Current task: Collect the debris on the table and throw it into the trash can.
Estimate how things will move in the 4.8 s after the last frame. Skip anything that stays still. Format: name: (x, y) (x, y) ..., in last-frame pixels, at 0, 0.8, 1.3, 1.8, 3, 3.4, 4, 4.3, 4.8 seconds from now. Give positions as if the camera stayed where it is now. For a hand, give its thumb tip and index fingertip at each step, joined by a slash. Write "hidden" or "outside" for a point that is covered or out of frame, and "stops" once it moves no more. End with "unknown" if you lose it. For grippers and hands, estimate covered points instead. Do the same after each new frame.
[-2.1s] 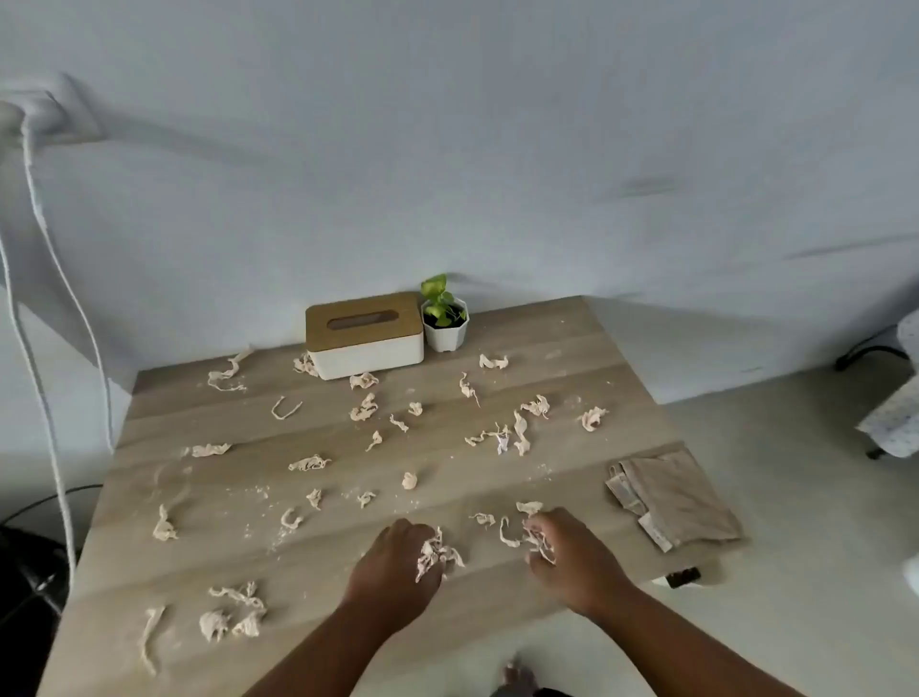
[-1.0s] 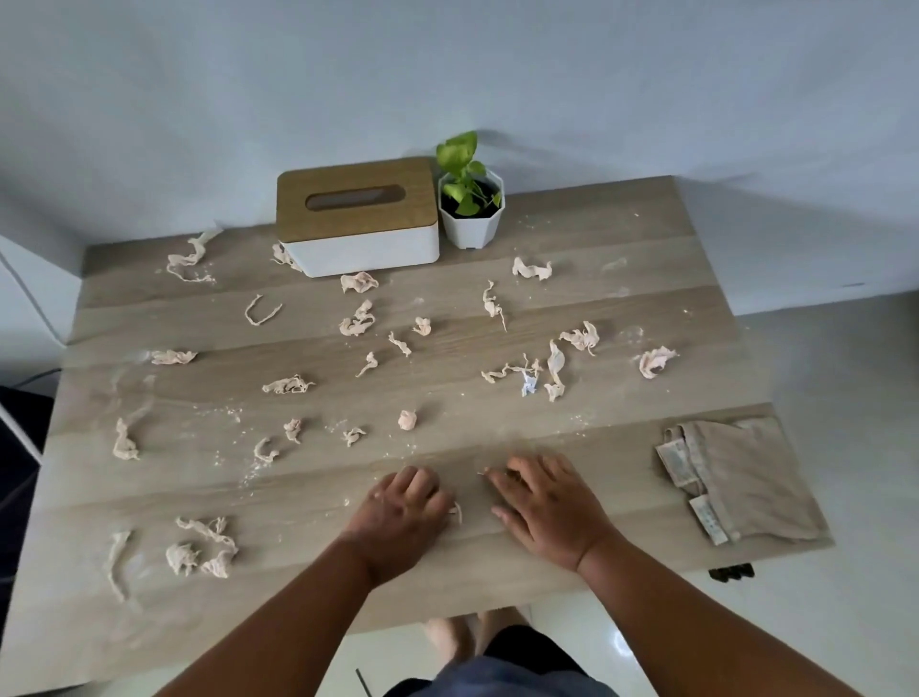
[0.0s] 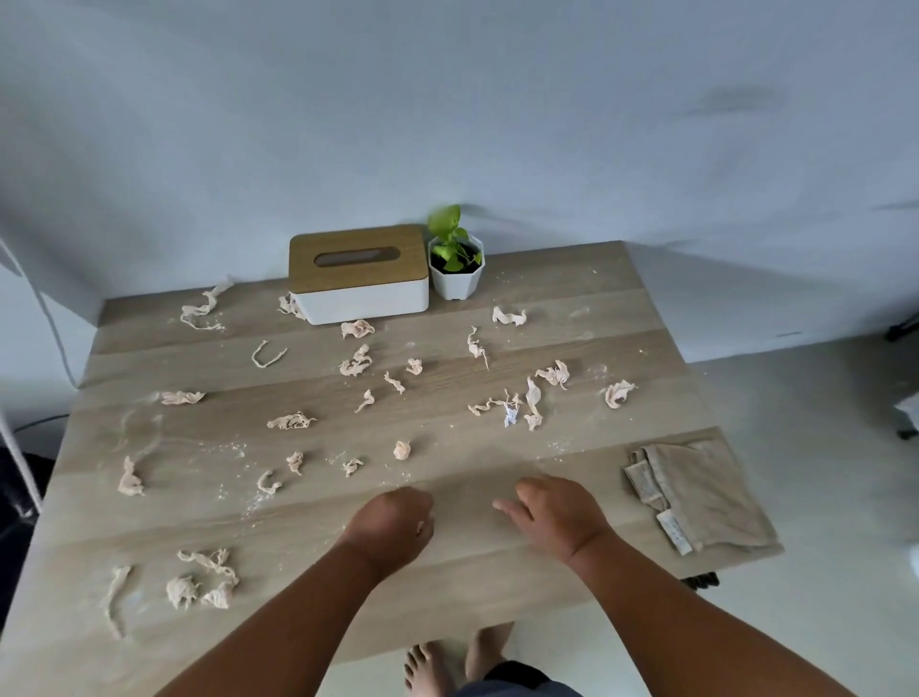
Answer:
left hand: (424, 519)/(415, 526) (466, 482)/(439, 480) (502, 433)/(465, 446) (523, 411)/(484, 419) (498, 418)/(498, 405) (486, 421)/(487, 420) (479, 408)/(476, 412) (465, 413)/(476, 410) (489, 395)/(475, 406)
right hand: (502, 510)/(537, 513) (576, 481)/(588, 488) (648, 457)/(623, 436) (636, 405)/(640, 406) (616, 395)/(612, 389) (613, 400)/(616, 403) (608, 398)/(606, 400) (599, 402)/(599, 400) (581, 387)/(581, 389)

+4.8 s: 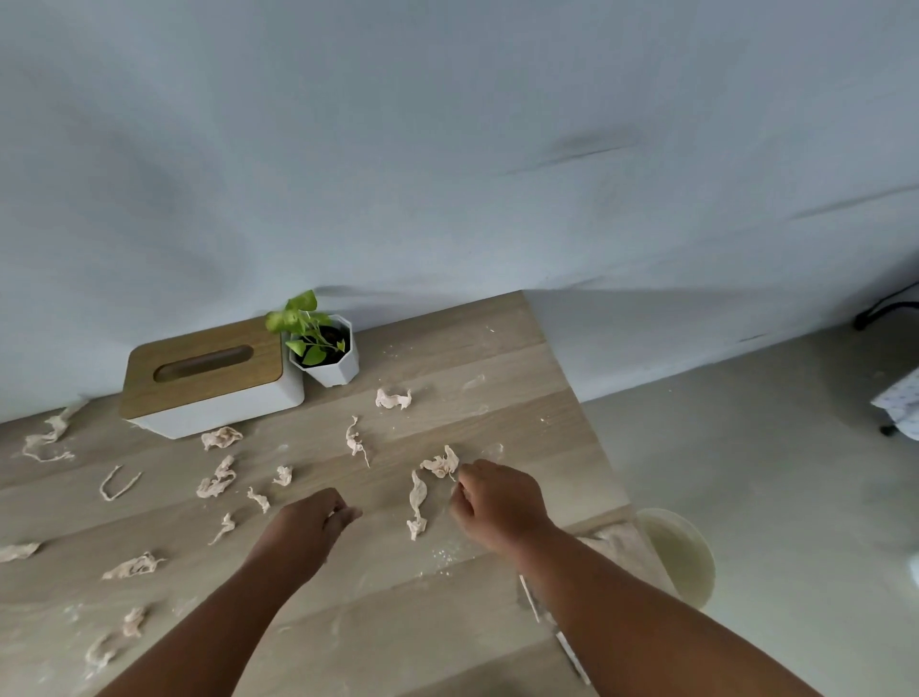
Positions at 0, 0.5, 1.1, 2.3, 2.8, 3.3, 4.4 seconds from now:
thin knotted string scrap: (355, 440) (355, 440) (353, 445) (371, 417) hidden hidden hidden
bent beige string scrap: (393, 400) (393, 400) (393, 400) (393, 400) (395, 421) (359, 450) hidden
left hand: (355, 508)/(337, 525) (351, 463)/(351, 463) (358, 437)/(339, 439) (383, 417)/(372, 410) (396, 430)/(381, 423) (357, 461)/(351, 449) (200, 640)/(212, 629)
right hand: (457, 486)/(464, 484) (435, 471)/(449, 448) (440, 468)/(448, 466) (403, 513)/(421, 472) (428, 506)/(434, 505) (432, 504)/(441, 501) (357, 547)/(391, 549)

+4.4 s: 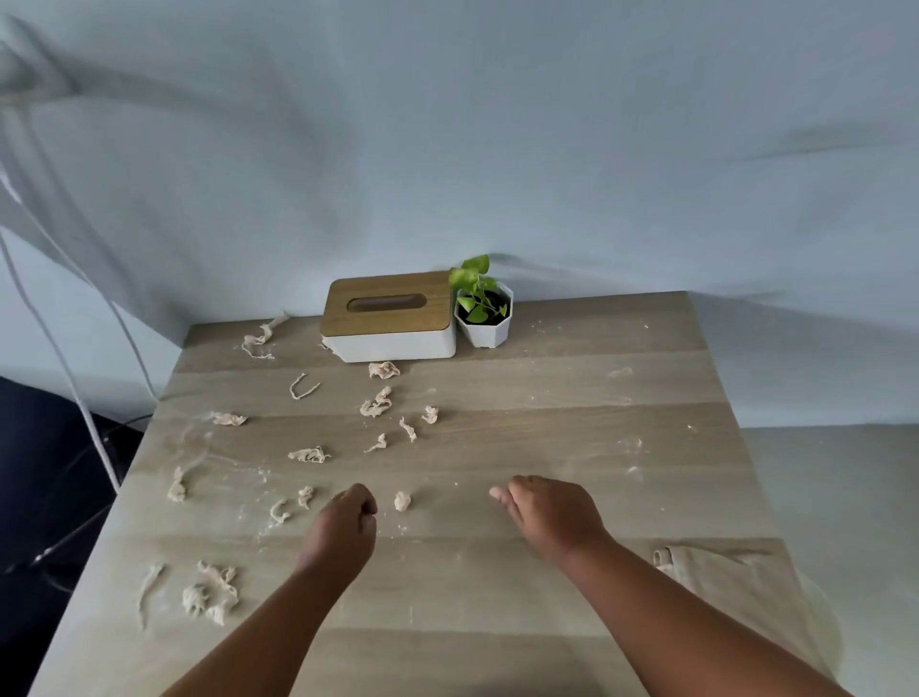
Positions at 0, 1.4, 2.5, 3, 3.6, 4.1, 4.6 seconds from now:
small beige string knot: (429, 414) (429, 414) (427, 413) (425, 420) (431, 444) hidden hidden
left hand: (357, 527)/(368, 520) (338, 496)/(340, 492) (385, 444)/(380, 434) (375, 444)/(371, 443) (352, 456)/(349, 461) (347, 459)/(355, 462) (382, 477)/(390, 484)
right hand: (496, 493)/(524, 505) (404, 524)/(409, 514) (399, 433)/(435, 412) (426, 429)/(435, 430) (429, 445)/(432, 448) (430, 457)/(421, 470) (461, 503)/(449, 505)

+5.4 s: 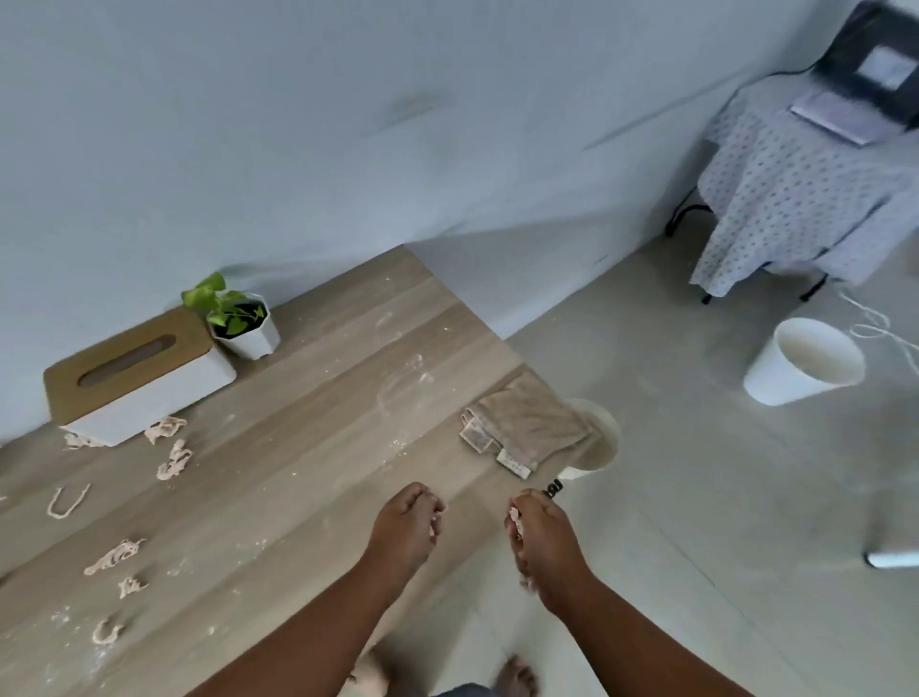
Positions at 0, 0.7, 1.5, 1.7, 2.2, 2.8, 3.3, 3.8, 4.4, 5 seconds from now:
tangled beige string clump: (435, 520) (564, 522) (622, 430) (611, 418) (582, 415) (605, 459) (582, 464) (571, 474) (558, 467) (566, 447)
bunch of beige string scraps: (517, 529) (641, 551) (684, 480) (677, 463) (658, 441) (651, 473) (627, 469) (614, 479) (592, 472) (579, 461)
left hand: (432, 503)/(443, 513) (628, 508)/(639, 525) (666, 383)/(676, 390) (651, 371)/(662, 377) (632, 359)/(636, 363) (648, 389)/(652, 397) (606, 413)/(612, 414) (595, 429)/(599, 427) (587, 433)/(583, 426) (582, 428)/(569, 427)
right hand: (517, 506)/(513, 514) (707, 547)/(703, 550) (731, 422)/(725, 424) (719, 403)/(713, 404) (703, 374)/(697, 381) (684, 398)/(679, 402) (644, 408)/(644, 408) (628, 424)/(628, 426) (615, 431)/(609, 425) (607, 424)/(606, 426)

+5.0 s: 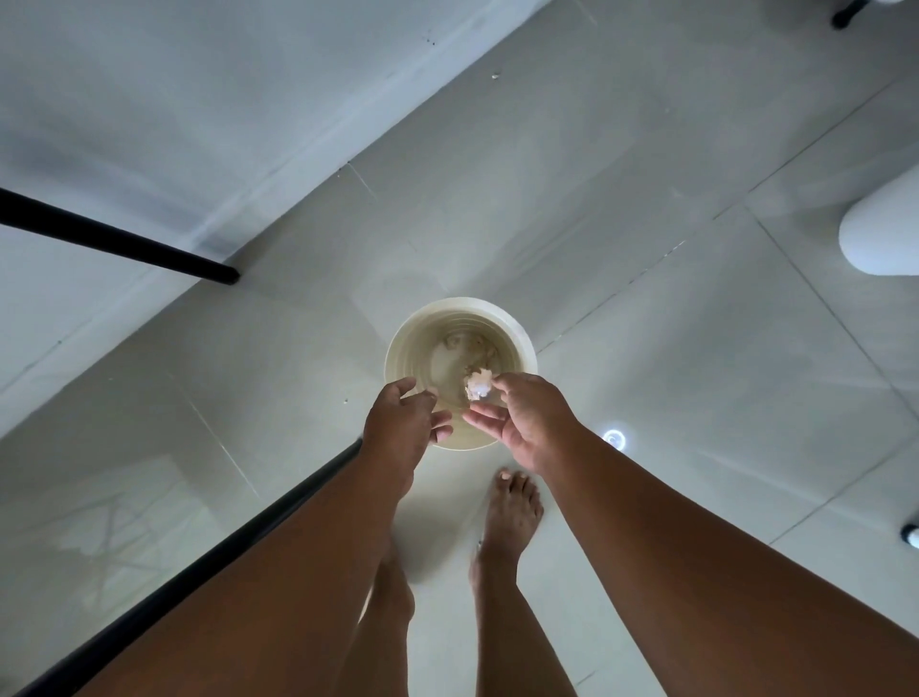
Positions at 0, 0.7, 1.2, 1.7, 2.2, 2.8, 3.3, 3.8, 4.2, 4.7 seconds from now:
bunch of beige string scraps: (480, 384) (475, 364) (475, 364) (475, 364) (475, 364) hidden hidden hidden hidden hidden
left hand: (429, 395)/(415, 380) (421, 388)/(416, 371) (391, 431)/(395, 405) unknown
right hand: (488, 385)/(490, 382) (492, 378)/(490, 372) (493, 407)/(484, 385) unknown

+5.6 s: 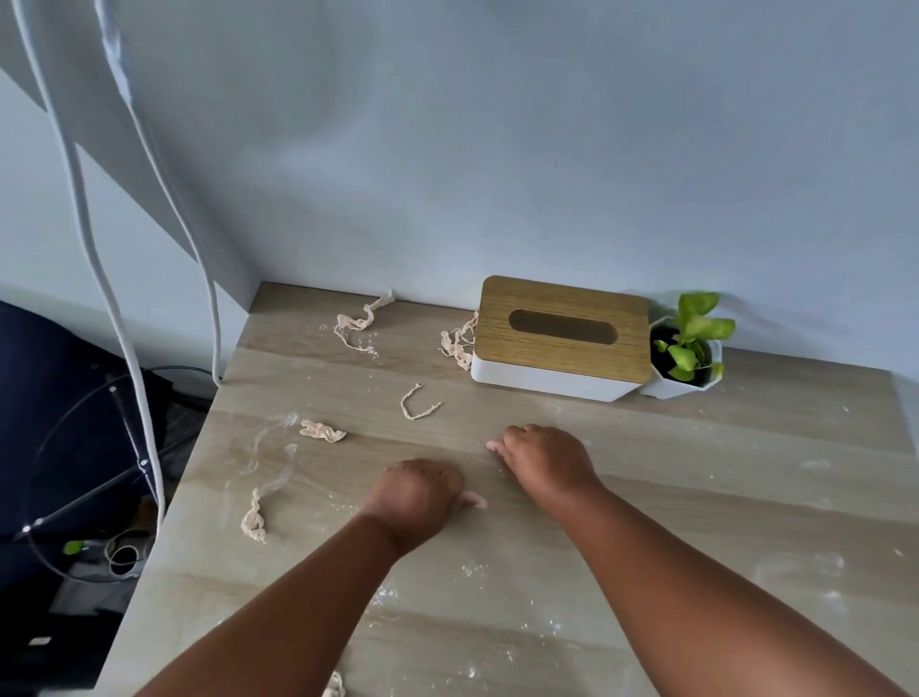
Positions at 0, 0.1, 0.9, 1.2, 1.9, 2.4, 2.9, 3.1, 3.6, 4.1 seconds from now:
long frayed beige string: (360, 322) (360, 322) (360, 322) (360, 322) (360, 322) (361, 327) (328, 352) (328, 392) (353, 398) (377, 404)
loose beige string tangle: (458, 342) (458, 342) (458, 342) (458, 342) (458, 342) (449, 354) (441, 403) (447, 423) (482, 462) (479, 440)
left hand: (484, 494)/(447, 492) (479, 489)/(444, 488) (410, 476)/(386, 494) (380, 455)/(366, 472) (354, 359)/(340, 326) (344, 341)/(334, 342) (325, 370)/(313, 380) (327, 398)/(317, 397) (350, 441)/(361, 450) (364, 408)/(372, 403)
right hand: (493, 442)/(517, 445) (491, 450)/(513, 451) (489, 474)/(500, 472) (482, 466)/(483, 459) (405, 417)/(463, 357) (438, 378)/(451, 372) (441, 420)/(444, 415) (448, 439)/(455, 434) (486, 467)/(490, 475) (468, 440)/(484, 449)

